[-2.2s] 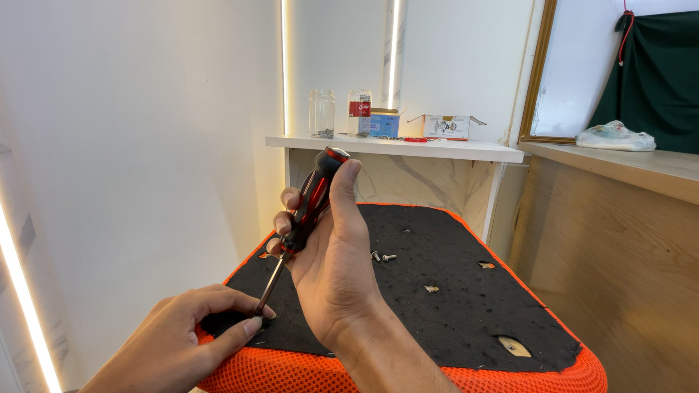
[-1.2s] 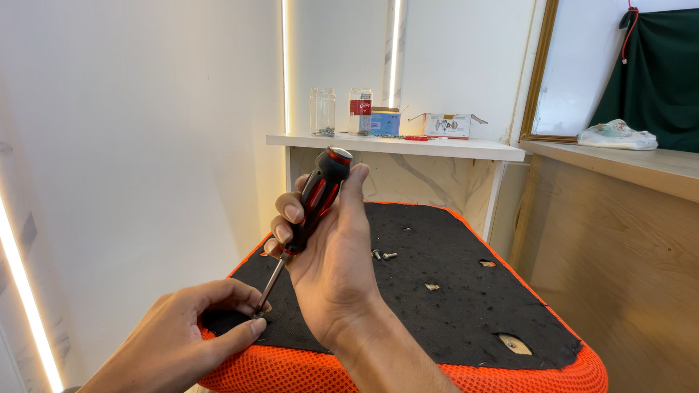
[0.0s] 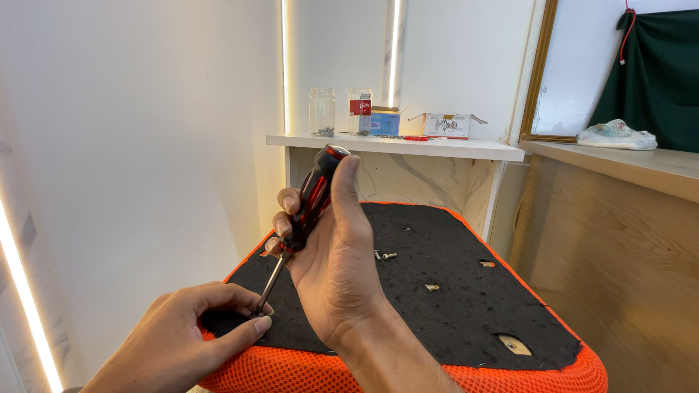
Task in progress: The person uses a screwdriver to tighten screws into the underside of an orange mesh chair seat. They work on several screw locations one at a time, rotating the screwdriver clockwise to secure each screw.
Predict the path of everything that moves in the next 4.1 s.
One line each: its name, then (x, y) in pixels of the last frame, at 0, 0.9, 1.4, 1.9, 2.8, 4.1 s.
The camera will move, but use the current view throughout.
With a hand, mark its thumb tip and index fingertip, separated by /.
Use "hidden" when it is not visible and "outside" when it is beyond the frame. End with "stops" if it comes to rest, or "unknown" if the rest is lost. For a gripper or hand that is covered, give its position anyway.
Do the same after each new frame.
red and black screwdriver: (298, 229) (296, 233) (295, 231) (280, 223) (260, 208) (281, 222)
left hand: (261, 323)/(258, 314) (270, 322)/(243, 329) (258, 326)/(263, 313) (264, 320)/(257, 324) (264, 319)/(256, 322) (262, 324)/(265, 310)
right hand: (361, 166)/(307, 189) (369, 156)/(294, 196) (368, 161)/(292, 197) (280, 153)/(269, 173) (234, 162)/(244, 158) (326, 160)/(272, 188)

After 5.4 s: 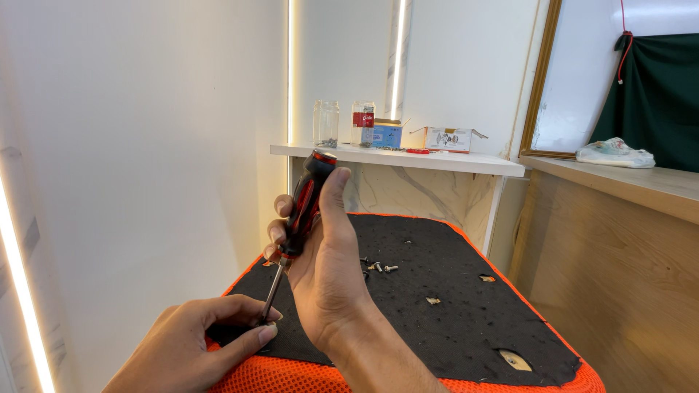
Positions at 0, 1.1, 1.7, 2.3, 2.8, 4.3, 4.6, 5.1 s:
red and black screwdriver: (296, 237) (351, 242) (423, 286) (416, 291) (438, 289) (491, 300) (532, 343) (572, 276)
orange mesh chair seat with black underside: (400, 297) (400, 297) (400, 297) (400, 297) (400, 297) (384, 296) (377, 320) (374, 328)
black screw: (262, 323) hidden hidden (337, 300) hidden (313, 338) stops
left hand: (266, 332)/(270, 318) (265, 326)/(262, 314) (272, 315)/(259, 295) (342, 286)/(330, 275) (354, 302)/(354, 284) (278, 271)/(258, 302) (257, 296)/(235, 327) (343, 264)/(318, 235)
right hand: (350, 171)/(299, 196) (405, 178)/(373, 206) (423, 246)/(420, 272) (406, 252)/(409, 278) (432, 258)/(454, 279) (483, 274)/(480, 287) (500, 318)/(511, 331) (528, 248)/(537, 256)

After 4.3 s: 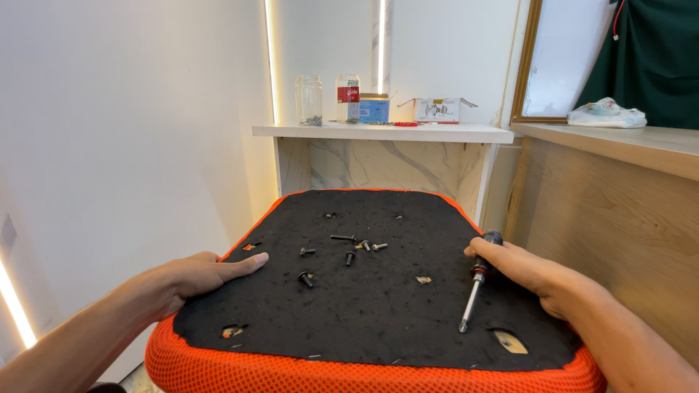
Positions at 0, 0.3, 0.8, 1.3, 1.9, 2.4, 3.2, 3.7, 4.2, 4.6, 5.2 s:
red and black screwdriver: (481, 271) (521, 309) (559, 240) (421, 180) (410, 176) (410, 176) (419, 177) (410, 176) (427, 175) (431, 165) (420, 156)
orange mesh chair seat with black underside: (368, 274) (362, 298) (360, 305) stops
small metal screw: (399, 216) (399, 216) (399, 216) (399, 216) (405, 237) (405, 238) (405, 236) (406, 235) hidden hidden hidden
left hand: (264, 258)/(248, 290) (242, 284)/(225, 316) (328, 245)/(303, 219) (421, 256)/(395, 234) (421, 256)/(394, 235) (420, 256)/(393, 235) (418, 257)/(393, 237) (420, 255)/(396, 237) (415, 255)/(404, 237) (417, 249)/(406, 228) (413, 242)/(405, 227)
right hand: (471, 245)/(470, 259) (488, 287)/(501, 300) (515, 216)/(524, 223) (399, 153)/(412, 141) (395, 146)/(407, 124) (393, 146)/(404, 124) (411, 145)/(422, 120) (399, 163)/(400, 164) (425, 164)/(416, 180) (427, 160)/(427, 163) (429, 149)/(413, 158)

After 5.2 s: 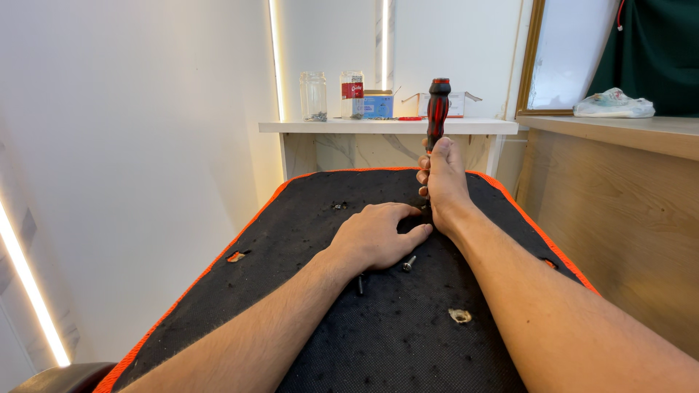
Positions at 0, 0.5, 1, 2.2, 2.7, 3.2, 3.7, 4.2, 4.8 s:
red and black screwdriver: (433, 143) (425, 145) (423, 159) (442, 165) (435, 163) (434, 163) (438, 167) stops
left hand: (428, 231)/(417, 216) (421, 233)/(409, 218) (420, 244)/(408, 225) (416, 245)/(404, 230) stops
right hand: (443, 135)/(425, 145) (438, 135)/(414, 147) (440, 151)/(414, 162) (429, 161)/(429, 160) (420, 153)/(456, 117) (423, 152)/(449, 106) (432, 152)/(451, 111) (437, 152)/(447, 109) (434, 155)/(454, 114)

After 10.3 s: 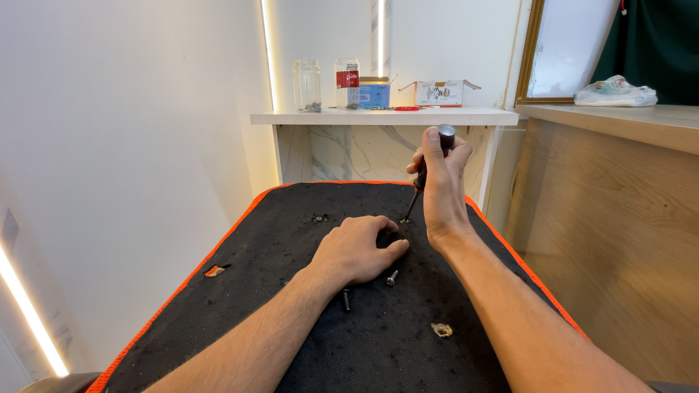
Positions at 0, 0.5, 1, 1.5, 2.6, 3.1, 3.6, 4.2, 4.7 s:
right hand: (435, 129)/(434, 141) (462, 129)/(423, 145) (475, 124)/(427, 152) (477, 126)/(424, 153) (470, 133)/(430, 162) (447, 114)/(430, 163) (453, 127)/(433, 156) (472, 125)/(431, 149) (469, 128)/(432, 147)

